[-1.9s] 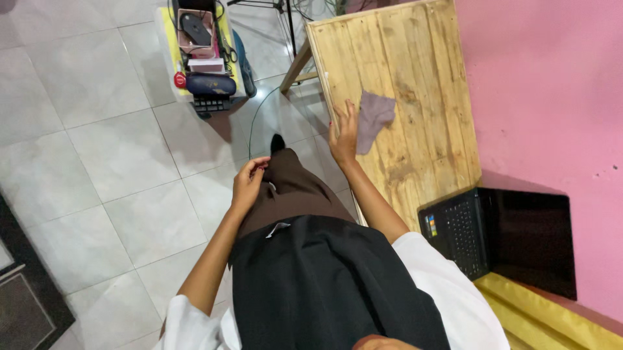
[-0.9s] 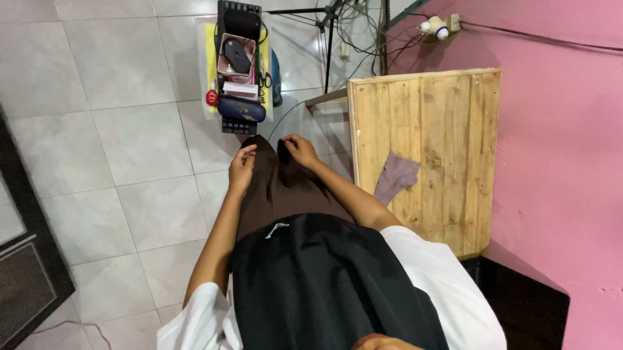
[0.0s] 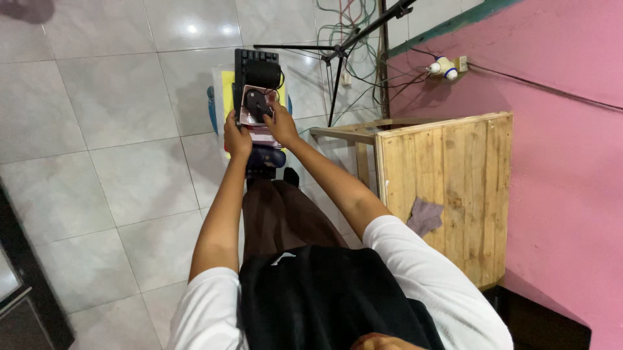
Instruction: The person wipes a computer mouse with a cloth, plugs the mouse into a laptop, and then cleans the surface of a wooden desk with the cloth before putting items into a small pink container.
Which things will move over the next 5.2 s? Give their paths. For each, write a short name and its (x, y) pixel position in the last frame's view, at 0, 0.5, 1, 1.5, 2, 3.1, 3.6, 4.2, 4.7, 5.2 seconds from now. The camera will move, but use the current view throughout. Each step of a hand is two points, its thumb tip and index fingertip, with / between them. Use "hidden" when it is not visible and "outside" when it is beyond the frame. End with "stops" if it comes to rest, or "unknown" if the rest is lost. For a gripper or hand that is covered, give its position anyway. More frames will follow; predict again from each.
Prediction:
black wired computer mouse: (257, 104) (237, 71) (238, 59) (281, 81) (391, 118) outside (598, 223) (592, 325) (607, 338) outside
left hand: (242, 126)/(232, 106) (249, 119)/(239, 101) (243, 125)/(234, 103) (241, 133)/(230, 114) (258, 136)/(246, 115) (270, 157)/(272, 157) (291, 164)/(301, 161) (449, 202)/(455, 201) (512, 203)/(521, 205) (492, 225)/(497, 211)
right hand: (265, 118)/(270, 105) (246, 107)/(257, 81) (246, 102)/(251, 71) (285, 104)/(302, 70) (399, 137)/(430, 86) outside (613, 265)/(612, 223) (514, 254)/(495, 228) (489, 241)/(477, 229) (489, 230)/(484, 224)

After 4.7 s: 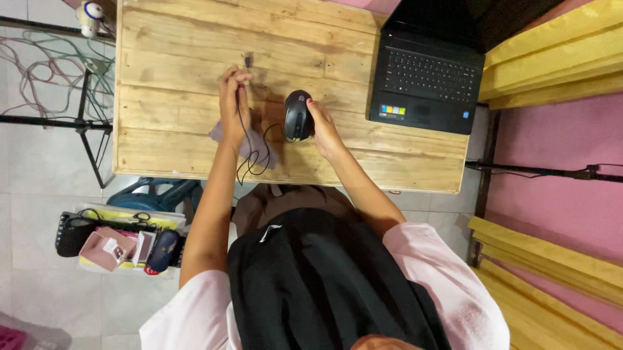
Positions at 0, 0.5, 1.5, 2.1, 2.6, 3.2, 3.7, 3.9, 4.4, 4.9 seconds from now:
black wired computer mouse: (298, 116) (278, 117) (209, 124) (211, 113) (287, 129) (315, 130) (308, 133) (309, 132) (307, 126) (310, 120)
small mauve-grey cloth: (251, 146) (251, 146) (245, 146) (275, 46) (263, 94) (318, 102) (314, 104) (311, 103) (298, 94) (318, 102)
left hand: (240, 84)/(246, 73) (259, 113)/(256, 95) (188, 129)/(208, 109) (193, 121)/(184, 99) (278, 131)/(273, 110) (307, 129)/(303, 114) (304, 131)/(300, 116) (301, 130)/(297, 114) (308, 122)/(297, 107) (309, 118)/(300, 95)
right hand: (311, 101)/(302, 103) (287, 103)/(287, 102) (250, 126)/(239, 116) (283, 75)/(289, 73) (284, 99)/(288, 101) (327, 102)/(325, 81) (323, 112)/(318, 89) (323, 113)/(315, 93) (323, 98)/(308, 89) (323, 127)/(316, 109)

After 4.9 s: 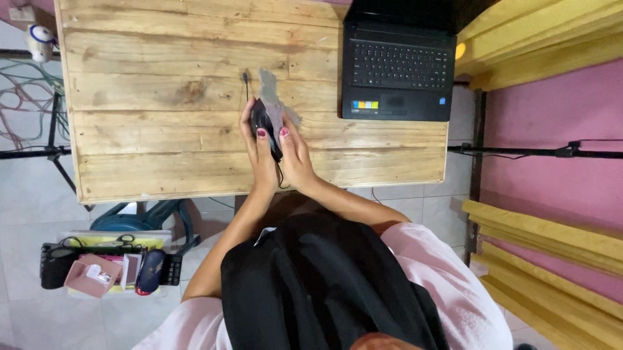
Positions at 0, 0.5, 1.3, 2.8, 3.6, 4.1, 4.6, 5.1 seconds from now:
black wired computer mouse: (264, 127) (251, 133) (247, 119) (226, 135) (246, 141) (231, 139) (220, 131) (223, 133)
small mauve-grey cloth: (274, 105) (252, 108) (258, 108) (224, 141) (232, 115) (233, 126) (240, 141) (249, 155)
left hand: (259, 128)/(251, 102) (236, 133)/(236, 109) (248, 117)/(238, 102) (198, 153)/(206, 119) (229, 149)/(234, 116) (211, 143)/(218, 110) (199, 139)/(205, 114) (195, 139)/(207, 111)
right hand: (283, 131)/(276, 112) (267, 136)/(261, 111) (278, 135)/(269, 109) (239, 168)/(224, 147) (246, 130)/(235, 114) (244, 149)/(233, 123) (246, 167)/(241, 132) (247, 158)/(248, 127)

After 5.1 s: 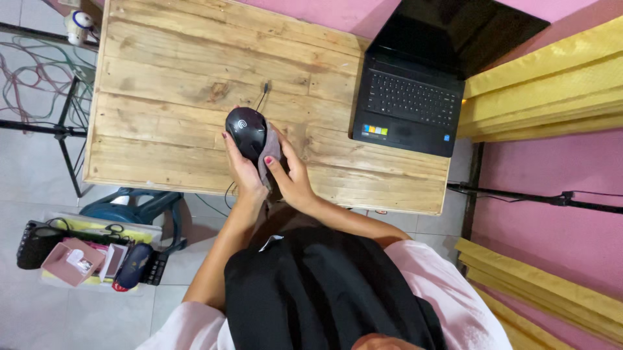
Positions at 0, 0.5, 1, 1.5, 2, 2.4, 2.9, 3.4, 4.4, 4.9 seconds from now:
black wired computer mouse: (247, 132) (251, 139) (256, 141) (245, 133) (249, 132) (237, 127) (243, 152) (253, 140) (269, 153) (261, 147)
small mauve-grey cloth: (270, 156) (255, 134) (259, 126) (250, 142) (257, 150) (233, 160) (227, 141) (253, 144) (266, 138) (259, 139)
left hand: (222, 133)/(236, 110) (241, 140)/(252, 116) (244, 135)/(261, 110) (232, 136)/(245, 109) (225, 134)/(240, 104) (207, 133)/(222, 106) (225, 146)/(248, 121) (238, 145)/(249, 115) (255, 153)/(259, 128) (238, 149)/(252, 122)
right hand: (268, 158)/(273, 129) (262, 140)/(254, 109) (259, 137)/(265, 97) (254, 153)/(259, 108) (265, 168)/(260, 137) (250, 185)/(234, 159) (241, 155)/(237, 117) (259, 136)/(258, 97) (271, 140)/(266, 115) (265, 159)/(256, 137)

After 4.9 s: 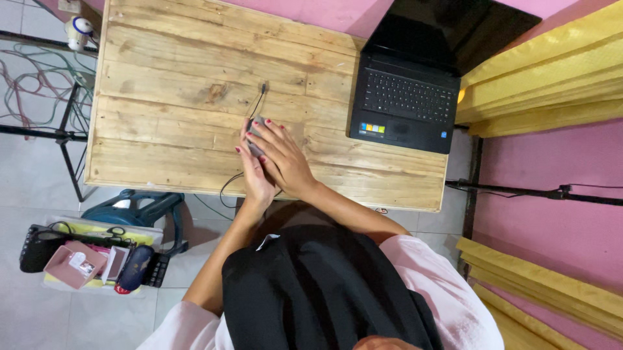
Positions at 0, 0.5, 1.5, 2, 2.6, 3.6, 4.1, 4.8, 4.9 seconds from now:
black wired computer mouse: (259, 146) (260, 138) (218, 132) (240, 131) stops
small mauve-grey cloth: (256, 136) (262, 143) (301, 155) (308, 164) (335, 140) stops
left hand: (236, 148)/(249, 121) (229, 148)/(244, 122) (206, 126)/(198, 115) (246, 110)/(251, 98) (311, 104)/(313, 96) (357, 124)/(357, 118) (356, 123)/(358, 119) stops
right hand: (263, 157)/(253, 136) (263, 173)/(256, 148) (303, 140)/(301, 130) (302, 142)/(298, 128) (366, 127)/(367, 116) (374, 127)/(378, 115) stops

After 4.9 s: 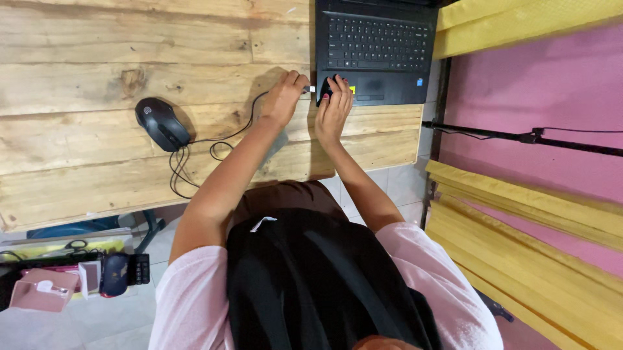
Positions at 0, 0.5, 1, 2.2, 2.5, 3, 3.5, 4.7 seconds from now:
black wired computer mouse: (163, 124) (163, 124) (163, 124) (163, 124) (163, 124) (156, 121) (153, 131) (276, 77)
small mauve-grey cloth: (279, 142) (279, 142) (279, 142) (279, 142) (279, 142) (279, 142) (286, 165) (309, 169)
left hand: (301, 92)/(305, 87) (306, 86)/(304, 84) (303, 87)/(304, 84) (305, 89)/(307, 87) (304, 90)/(310, 84) (179, 136)/(171, 118) (181, 175)/(124, 156) (276, 120)/(260, 80)
right hand: (327, 97)/(331, 80) (327, 96)/(330, 80) (326, 97)/(329, 80) (324, 100)/(326, 84) (323, 98)/(325, 83) (322, 99)/(325, 85) (287, 167)/(293, 158) (286, 155)/(284, 144)

